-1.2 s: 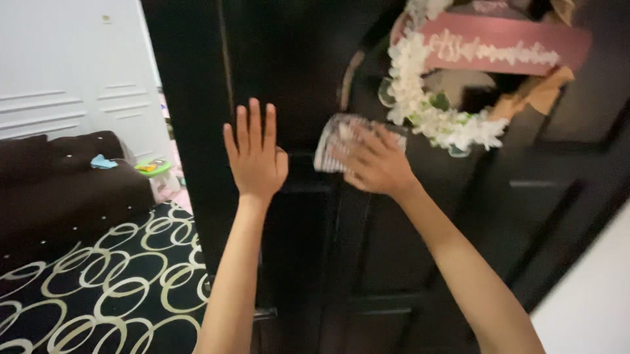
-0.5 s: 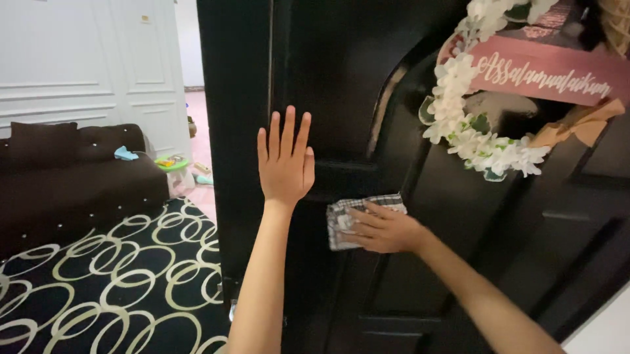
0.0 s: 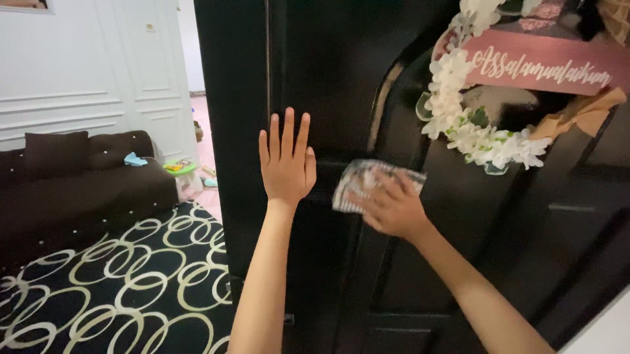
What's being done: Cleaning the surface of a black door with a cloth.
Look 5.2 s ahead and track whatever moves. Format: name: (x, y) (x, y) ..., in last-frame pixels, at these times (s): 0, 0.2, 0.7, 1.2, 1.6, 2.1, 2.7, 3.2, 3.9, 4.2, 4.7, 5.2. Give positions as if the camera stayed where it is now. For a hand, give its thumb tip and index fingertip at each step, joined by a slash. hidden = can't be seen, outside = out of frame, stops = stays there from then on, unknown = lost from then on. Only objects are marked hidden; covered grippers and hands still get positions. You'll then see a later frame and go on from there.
checkered cloth: (376, 188) (371, 232) (377, 172) (372, 225) (379, 161) (369, 175) (367, 162) (388, 122) (382, 187) (366, 220) (357, 190) (379, 187)
black paneled door: (406, 192) (402, 190) (403, 188) (403, 187) (403, 184) (406, 185) (411, 180) (409, 181) (406, 182) (407, 185) (404, 190) (405, 185)
right hand: (363, 210)/(350, 192) (370, 248)/(350, 241) (364, 196)/(350, 175) (364, 242)/(344, 233) (358, 180)/(349, 160) (350, 196)/(337, 181) (344, 177)/(333, 162) (369, 140)/(357, 116) (364, 206)/(352, 191) (359, 236)/(339, 228) (344, 210)/(334, 195) (371, 206)/(351, 196)

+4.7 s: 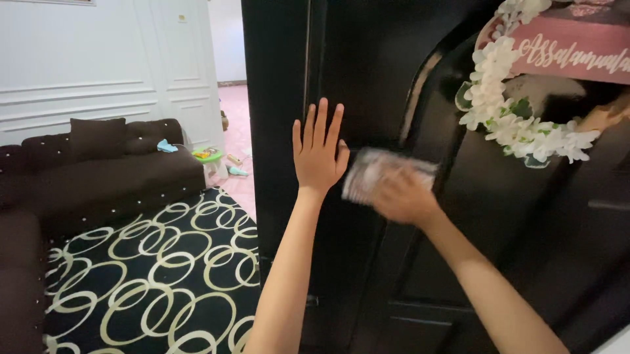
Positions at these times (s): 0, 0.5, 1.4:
checkered cloth: (388, 177) (411, 174) (410, 161)
right hand: (373, 197)/(364, 181) (402, 193)/(382, 182) (397, 190)/(380, 172)

